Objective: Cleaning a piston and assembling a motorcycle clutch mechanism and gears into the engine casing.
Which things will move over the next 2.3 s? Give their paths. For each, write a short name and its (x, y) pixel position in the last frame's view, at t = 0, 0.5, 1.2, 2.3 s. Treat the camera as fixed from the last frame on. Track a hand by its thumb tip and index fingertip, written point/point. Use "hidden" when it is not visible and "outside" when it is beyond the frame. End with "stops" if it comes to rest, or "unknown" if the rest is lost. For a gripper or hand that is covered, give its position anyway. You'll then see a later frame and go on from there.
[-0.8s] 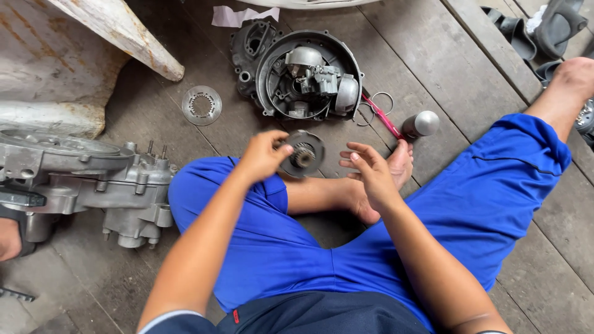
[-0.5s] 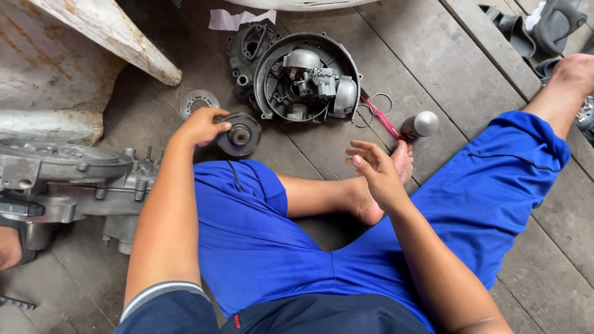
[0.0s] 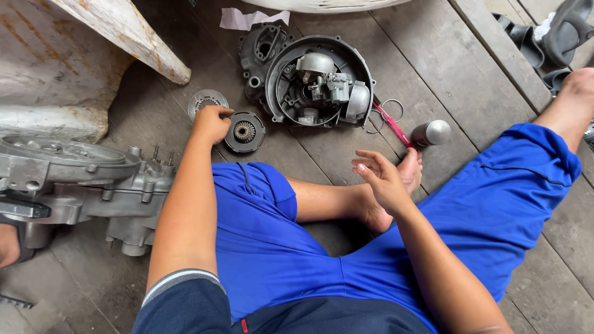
left hand: (228, 123)/(233, 115) (210, 110)/(210, 97) (209, 132)/(206, 120) (382, 310)/(378, 307)
right hand: (358, 167)/(357, 152) (386, 163)/(388, 146) (362, 222)/(381, 221) (358, 247)/(362, 233)

